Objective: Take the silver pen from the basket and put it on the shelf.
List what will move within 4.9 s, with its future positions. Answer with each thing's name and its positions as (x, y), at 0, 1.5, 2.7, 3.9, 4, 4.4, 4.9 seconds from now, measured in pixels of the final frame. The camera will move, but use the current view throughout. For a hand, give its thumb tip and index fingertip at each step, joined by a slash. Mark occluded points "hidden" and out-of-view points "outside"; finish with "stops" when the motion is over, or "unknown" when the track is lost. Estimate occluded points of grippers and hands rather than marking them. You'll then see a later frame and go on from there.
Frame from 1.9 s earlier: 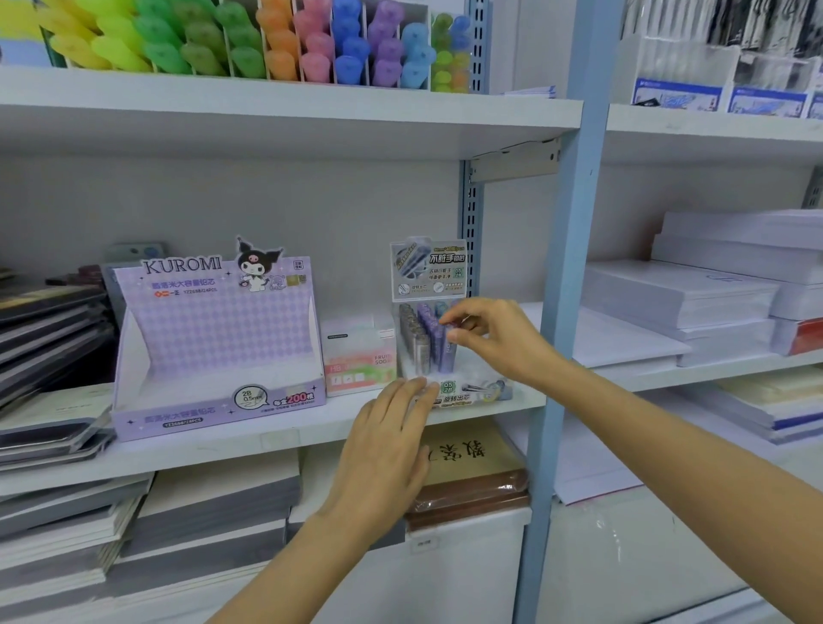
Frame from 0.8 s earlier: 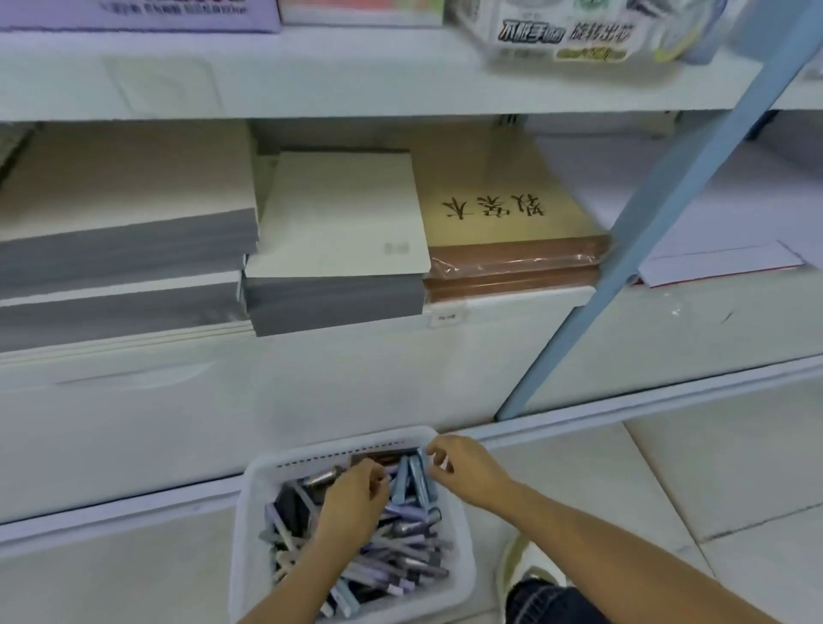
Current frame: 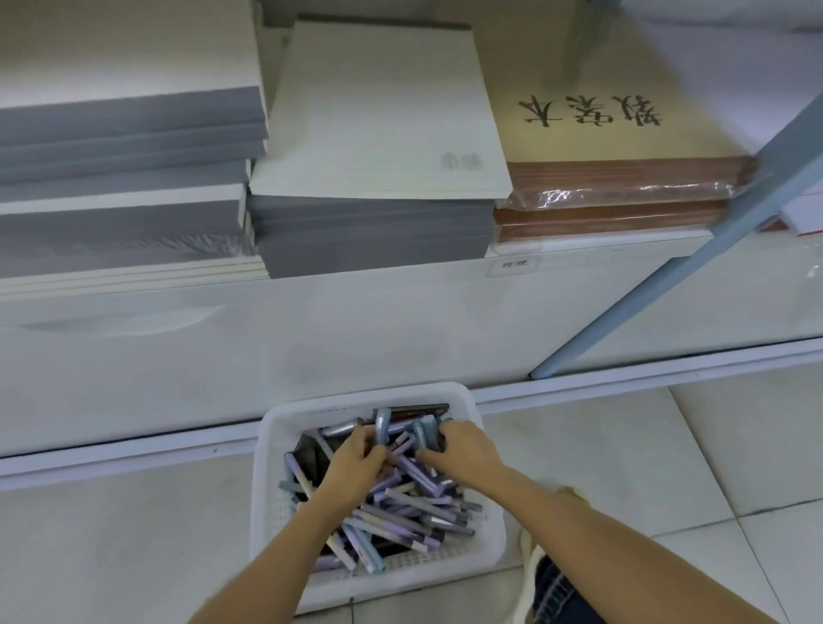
light blue lead tube: (382, 426) (340, 364) hidden hidden hidden outside outside
light blue lead tube: (430, 432) (353, 403) hidden hidden hidden hidden hidden
left hand: (380, 445)/(387, 443) (392, 402)/(377, 405) unknown
right hand: (415, 448)/(441, 450) (399, 360)/(397, 350) unknown

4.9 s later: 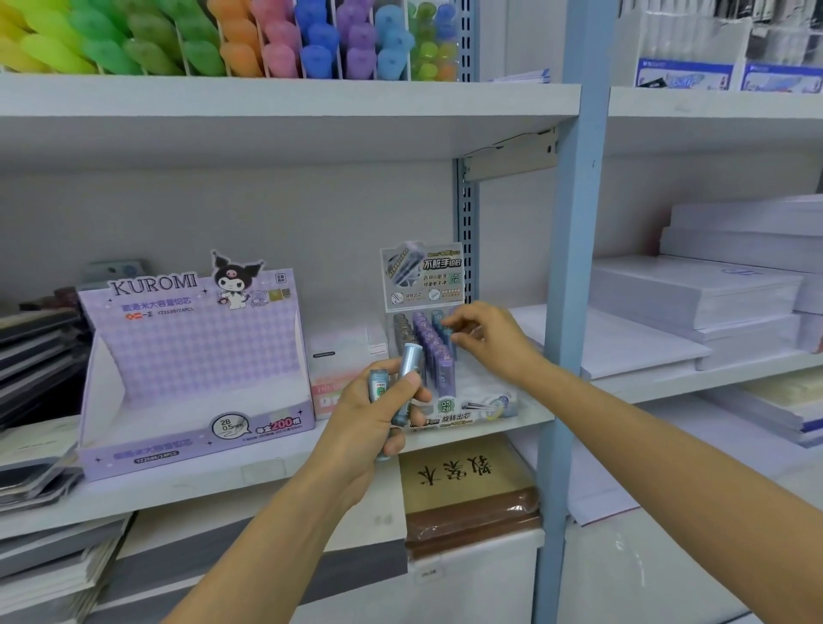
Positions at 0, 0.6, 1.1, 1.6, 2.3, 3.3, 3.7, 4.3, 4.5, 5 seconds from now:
light blue lead tube: (406, 381) (431, 368) (429, 377) (475, 315) (455, 338) (449, 340) (449, 340) (449, 340) (449, 340) hidden
light blue lead tube: (379, 405) (379, 400) (370, 385) (389, 410) (390, 398) (475, 313) (464, 347) (457, 359) (457, 359) hidden
left hand: (417, 374)/(416, 360) (427, 360)/(436, 359) (431, 371)/(425, 369) (395, 376)/(414, 382) (407, 394)/(414, 394) (430, 436)/(431, 388) (437, 455)/(432, 382) (435, 458)/(434, 387) (409, 487)/(409, 418) outside
right hand: (454, 337)/(444, 328) (446, 349)/(435, 336) (444, 342)/(422, 348) (491, 280)/(488, 275) (452, 324)/(455, 315) (497, 285)/(487, 276) (467, 325)/(459, 323) (465, 354)/(457, 338) (471, 377)/(460, 361) outside

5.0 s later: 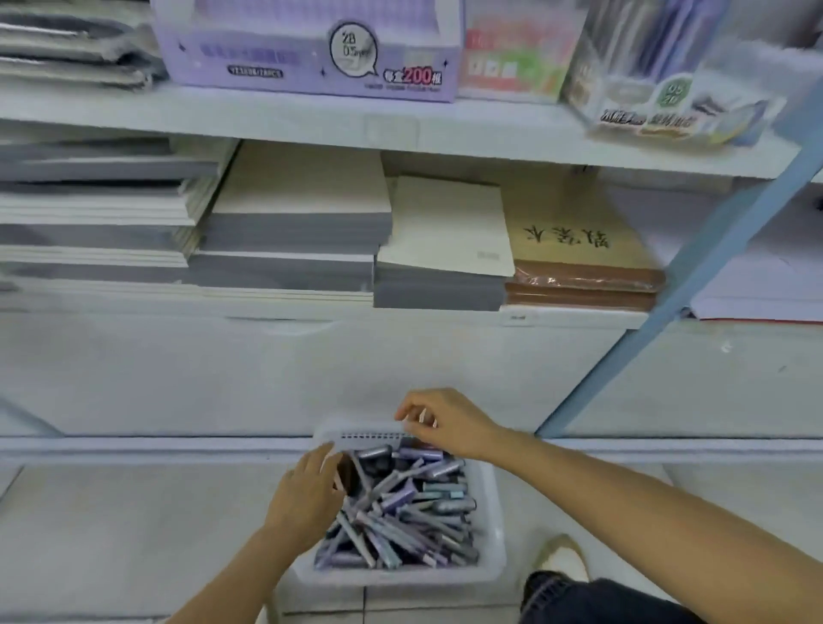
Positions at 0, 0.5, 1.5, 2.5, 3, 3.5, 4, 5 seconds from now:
silver lead tube: hidden hidden hidden hidden hidden hidden (424, 424) outside
silver lead tube: (374, 452) (374, 452) (374, 452) (374, 452) (381, 466) (395, 463) (390, 432) (626, 106)
purple lead tube: hidden hidden hidden hidden (352, 449) (382, 467) (378, 422) (602, 78)
purple lead tube: hidden hidden (354, 479) (311, 468) (344, 458) (372, 475) (373, 434) (566, 141)
left hand: (347, 474)/(342, 436) (326, 521)/(330, 491) (362, 473)/(373, 486) (326, 460)/(326, 475) (368, 451)/(364, 453) (400, 471)/(394, 487) (409, 428)/(406, 437) (674, 92)/(647, 107)
right hand: (405, 424)/(400, 418) (412, 496)/(407, 492) (420, 465)/(421, 452) (379, 454)/(386, 442) (396, 456)/(394, 455) (448, 480)/(441, 466) (425, 418)/(426, 416) outside

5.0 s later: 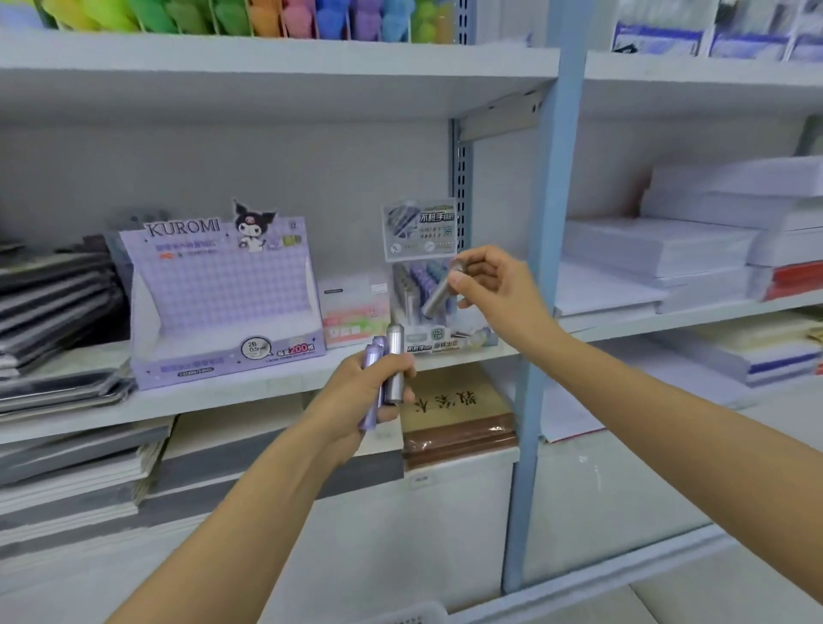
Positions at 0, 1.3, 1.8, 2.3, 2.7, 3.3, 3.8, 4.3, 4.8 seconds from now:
silver lead tube: (393, 364) (422, 349) (475, 300) (452, 306) (452, 324) (403, 286) (402, 284) (413, 309) (440, 321)
purple lead tube: (378, 354) (392, 341) (400, 349) (403, 317) (429, 334) (459, 269) (454, 275) stops
purple lead tube: (370, 386) (379, 363) (388, 365) (391, 336) (408, 343) (363, 306) (362, 300) (370, 308) (403, 303)
left hand: (412, 355)/(407, 359) (429, 342)/(422, 338) (416, 329)/(429, 329) (422, 316)/(424, 321) (451, 338)/(443, 346) (400, 298)/(402, 297) (402, 297)/(398, 290) (409, 315)/(402, 313) (432, 332)/(421, 330)
right hand: (452, 278)/(454, 268) (408, 324)/(404, 318) (487, 272)/(484, 275) (463, 273)/(459, 279) (435, 312)/(425, 312) (472, 250)/(465, 244) (459, 263)/(454, 255) (449, 249)/(442, 247) (417, 287)/(409, 283)

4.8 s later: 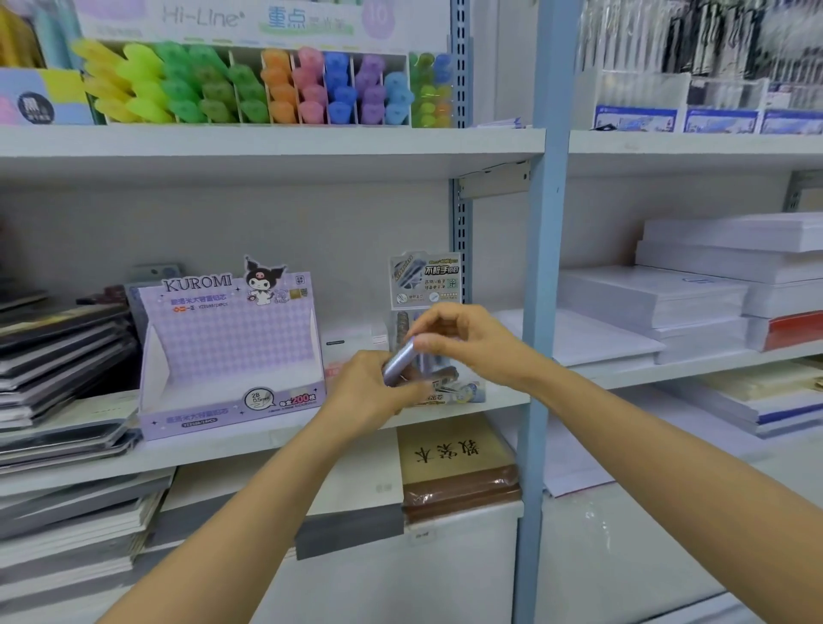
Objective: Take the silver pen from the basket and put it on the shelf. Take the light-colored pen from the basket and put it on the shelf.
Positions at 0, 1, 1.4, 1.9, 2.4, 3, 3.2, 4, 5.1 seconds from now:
silver lead tube: (437, 374) (394, 350) (394, 355) (398, 350) (430, 330) (458, 332) (457, 333) (454, 342) hidden
purple lead tube: (401, 359) (459, 327) (457, 328) (454, 329) (454, 329) (454, 329) (454, 329) (454, 329) hidden
left hand: (429, 385)/(419, 383) (399, 367)/(395, 348) (400, 370)/(396, 350) (403, 365)/(400, 346) (414, 353)/(415, 346) (405, 431)/(415, 381) (404, 434)/(415, 382) (405, 438)/(414, 388) outside
right hand: (415, 342)/(407, 338) (456, 311)/(456, 307) (448, 313)/(461, 312) (454, 302)/(454, 296) (440, 312)/(430, 295) (470, 319)/(454, 311) (464, 321)/(450, 314) (464, 338)/(461, 322) outside

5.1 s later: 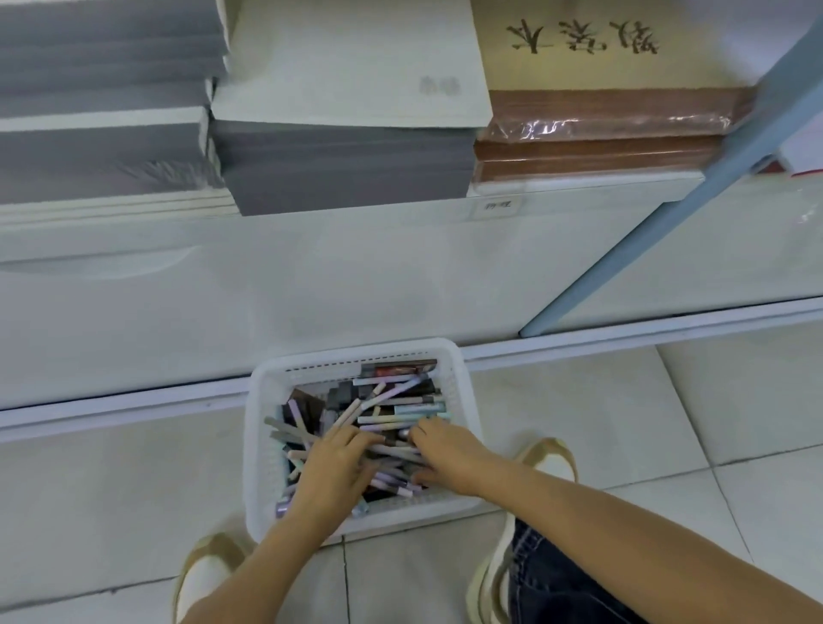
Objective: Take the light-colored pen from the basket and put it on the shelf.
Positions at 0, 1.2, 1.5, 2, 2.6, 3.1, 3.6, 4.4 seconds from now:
bunch of slim pastel pens: hidden (327, 417) (318, 418) (305, 420) (288, 422) (239, 389) outside hidden
slim light purple pen: hidden hidden hidden hidden (348, 402) (322, 337) (244, 298) hidden
left hand: (373, 470)/(380, 443) (333, 402)/(355, 410) (357, 446)/(344, 398) (305, 433)/(293, 460) (331, 413)/(319, 443) (260, 369)/(275, 401) (65, 232)/(58, 339) unknown
right hand: (411, 469)/(415, 440) (354, 422)/(349, 433) (363, 444)/(389, 456) (355, 435)/(364, 434) (320, 393)/(334, 408) (303, 305)/(287, 321) (262, 288)/(235, 264) unknown

